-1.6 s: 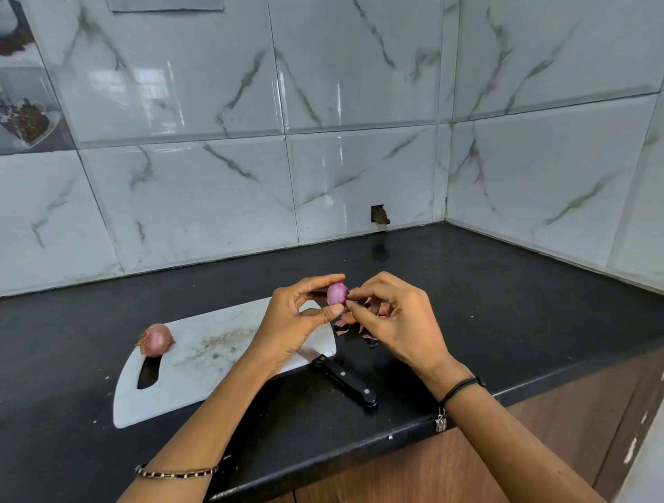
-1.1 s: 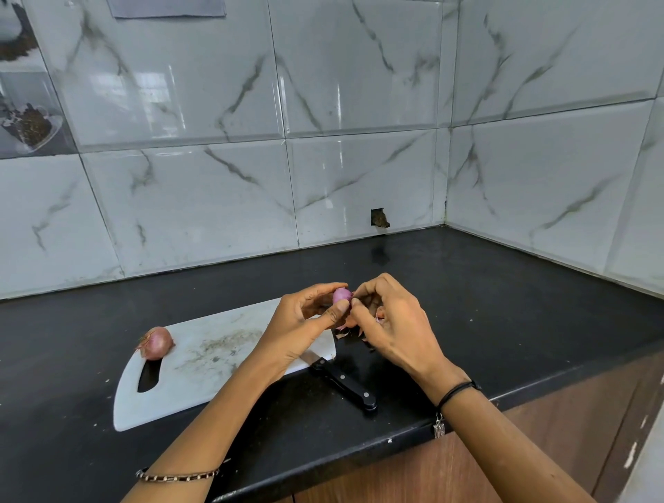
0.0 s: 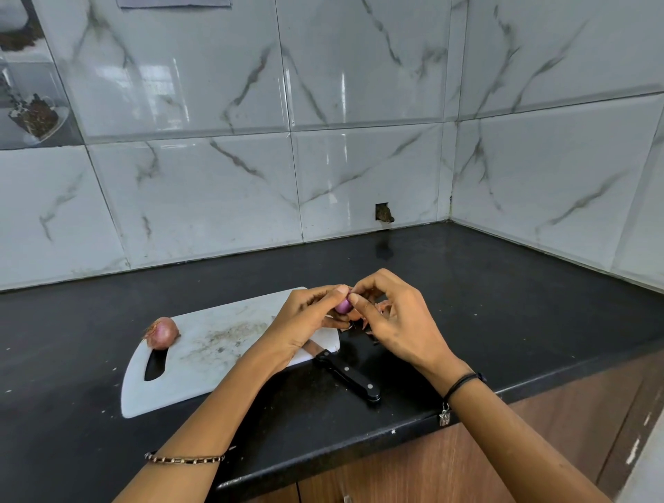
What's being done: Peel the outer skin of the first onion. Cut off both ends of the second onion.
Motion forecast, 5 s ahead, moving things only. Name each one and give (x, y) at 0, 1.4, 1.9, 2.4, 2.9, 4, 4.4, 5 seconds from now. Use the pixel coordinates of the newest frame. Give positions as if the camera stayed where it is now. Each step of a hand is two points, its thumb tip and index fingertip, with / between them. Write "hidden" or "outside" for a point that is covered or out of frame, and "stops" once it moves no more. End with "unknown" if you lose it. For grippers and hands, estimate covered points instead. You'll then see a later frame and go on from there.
small purple peeled onion: (343, 302) (334, 298) (329, 294) (332, 291) (342, 300) (152, 359) stops
left hand: (348, 285)/(358, 290) (335, 279)/(346, 304) (327, 277)/(341, 294) (334, 285)/(337, 283) (350, 305)/(338, 285) (151, 359)/(168, 317) (156, 347)/(175, 321) (175, 337)/(168, 318)
right hand: (353, 297)/(352, 299) (355, 298)/(353, 299) (367, 294)/(356, 290) (370, 295)/(367, 290) (336, 313)/(334, 293) (134, 382)/(146, 349) (134, 374)/(159, 345) (218, 350)/(232, 336)

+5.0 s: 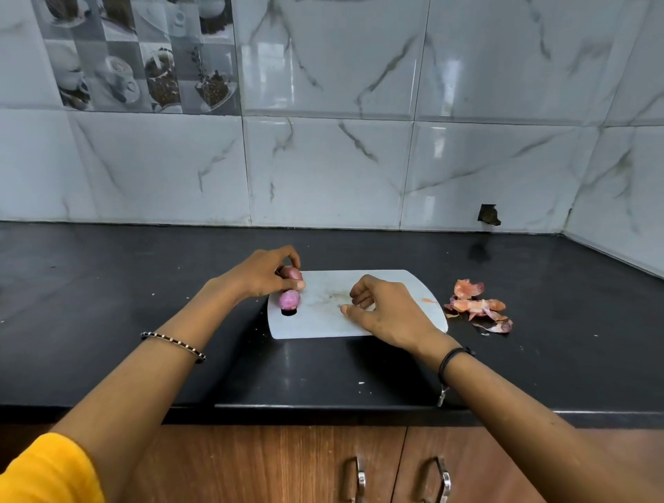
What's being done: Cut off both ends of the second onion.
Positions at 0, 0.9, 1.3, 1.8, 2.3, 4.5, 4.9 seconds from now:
onion with reddish-brown skin: (292, 276) (384, 294) (394, 292) (401, 289) (402, 289) stops
black-handled knife: (441, 336) (448, 333) (452, 321) (443, 321) (448, 320) (430, 310) (425, 305)
left hand: (303, 287)/(298, 271) (390, 308)/(392, 281) (404, 305)/(395, 277) (414, 303)/(405, 279) (414, 305)/(406, 277) (411, 301)/(407, 292) (415, 299)/(409, 295)
right hand: (344, 305)/(353, 297) (432, 325)/(448, 327) (448, 306)/(446, 318) (444, 307)/(435, 323) (456, 294)/(436, 323) (431, 306)/(432, 314) (430, 310)/(426, 311)

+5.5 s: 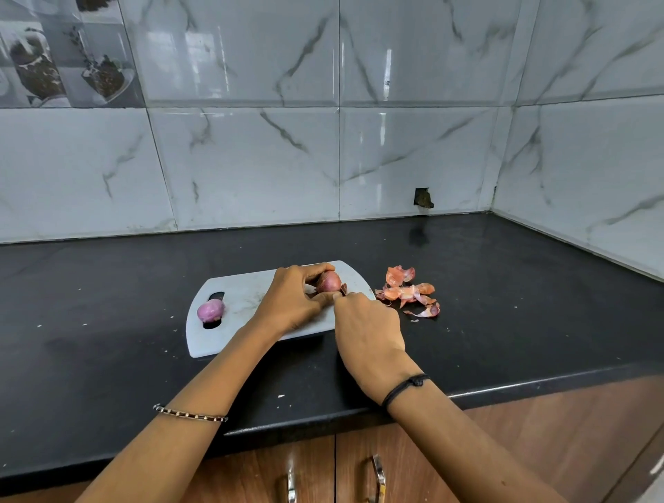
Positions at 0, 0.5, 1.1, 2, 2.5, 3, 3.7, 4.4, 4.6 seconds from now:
black-handled knife: (348, 297) (362, 296) (356, 289) (365, 288) (359, 276) (364, 270) (354, 286) (355, 291) (357, 294)
right hand: (355, 308)/(342, 294) (376, 308)/(369, 302) (367, 297)/(366, 288) (342, 280)/(356, 296) (345, 268)/(344, 280) (363, 257)/(352, 276) (357, 287)/(349, 294) (360, 294)/(361, 312) (362, 298)/(365, 309)

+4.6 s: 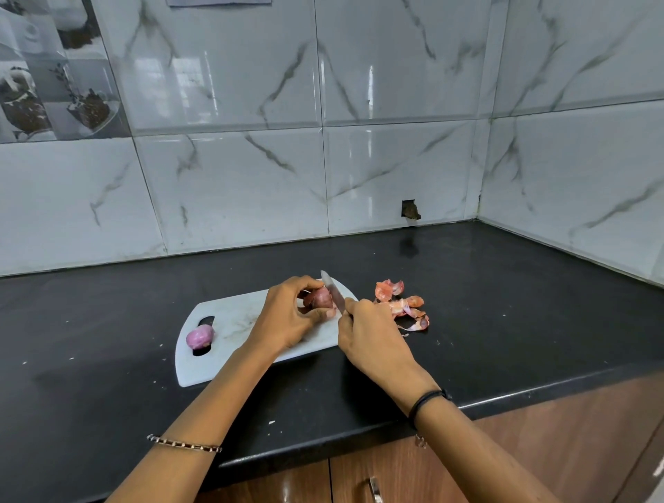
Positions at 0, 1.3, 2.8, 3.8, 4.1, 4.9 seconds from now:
left hand: (334, 310)/(326, 285) (330, 310)/(327, 291) (326, 308)/(327, 290) (334, 309)/(331, 286) (335, 310)/(332, 286) (320, 311)/(329, 279)
right hand: (351, 315)/(354, 326) (346, 309)/(353, 320) (346, 319)/(335, 311) (349, 326)/(345, 319) (350, 325)/(350, 323) (338, 325)/(328, 317)

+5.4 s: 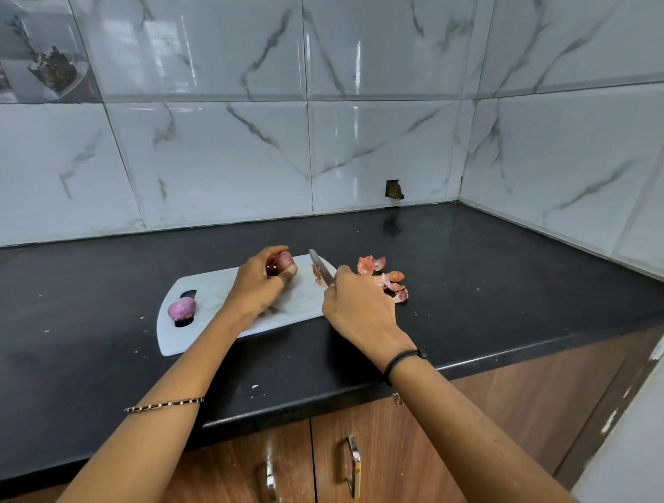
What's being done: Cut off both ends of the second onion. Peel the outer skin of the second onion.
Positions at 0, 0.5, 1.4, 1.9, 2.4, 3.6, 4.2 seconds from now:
onion with reddish-brown skin: (282, 261) (289, 265) (296, 261) (296, 256) (311, 257) (368, 250) (374, 252)
black-handled knife: (332, 283) (365, 269) (345, 301) (325, 286) (323, 304) stops
left hand: (294, 262)/(289, 245) (302, 265)/(297, 248) (307, 261)/(303, 252) (310, 275)/(298, 245) (320, 273)/(308, 245) (364, 231)/(375, 249) (391, 259)/(388, 254)
right hand: (338, 286)/(342, 285) (374, 275)/(377, 265) (349, 299)/(352, 305) (317, 281)/(323, 279) (334, 271)/(333, 274) (369, 256)/(374, 235) (383, 244)/(379, 244)

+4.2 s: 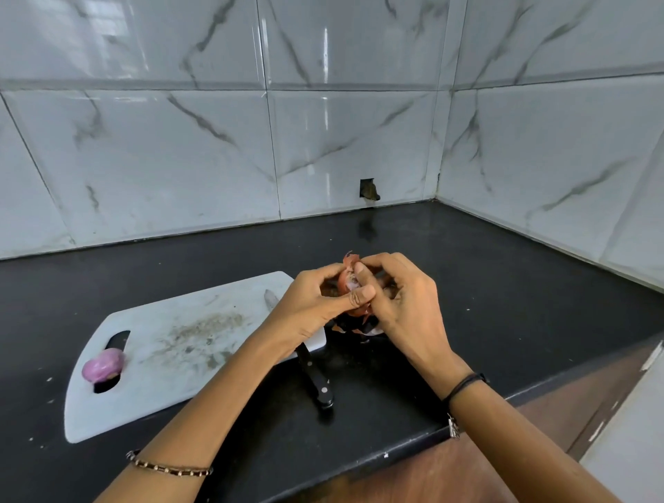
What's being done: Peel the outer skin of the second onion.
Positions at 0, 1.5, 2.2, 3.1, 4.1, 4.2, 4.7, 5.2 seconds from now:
left hand: (371, 288)/(367, 276) (358, 301)/(355, 260) (352, 296)/(349, 257) (358, 287)/(349, 253) (350, 278)/(354, 255) (356, 282)/(357, 258) (359, 278)/(356, 254) (344, 264)/(355, 255)
right hand: (360, 268)/(356, 267) (376, 271)/(368, 261) (373, 268)/(363, 268) (370, 271)/(360, 257) (343, 296)/(362, 277) (342, 295)/(363, 267) (345, 293)/(357, 264) (343, 292)/(355, 273)

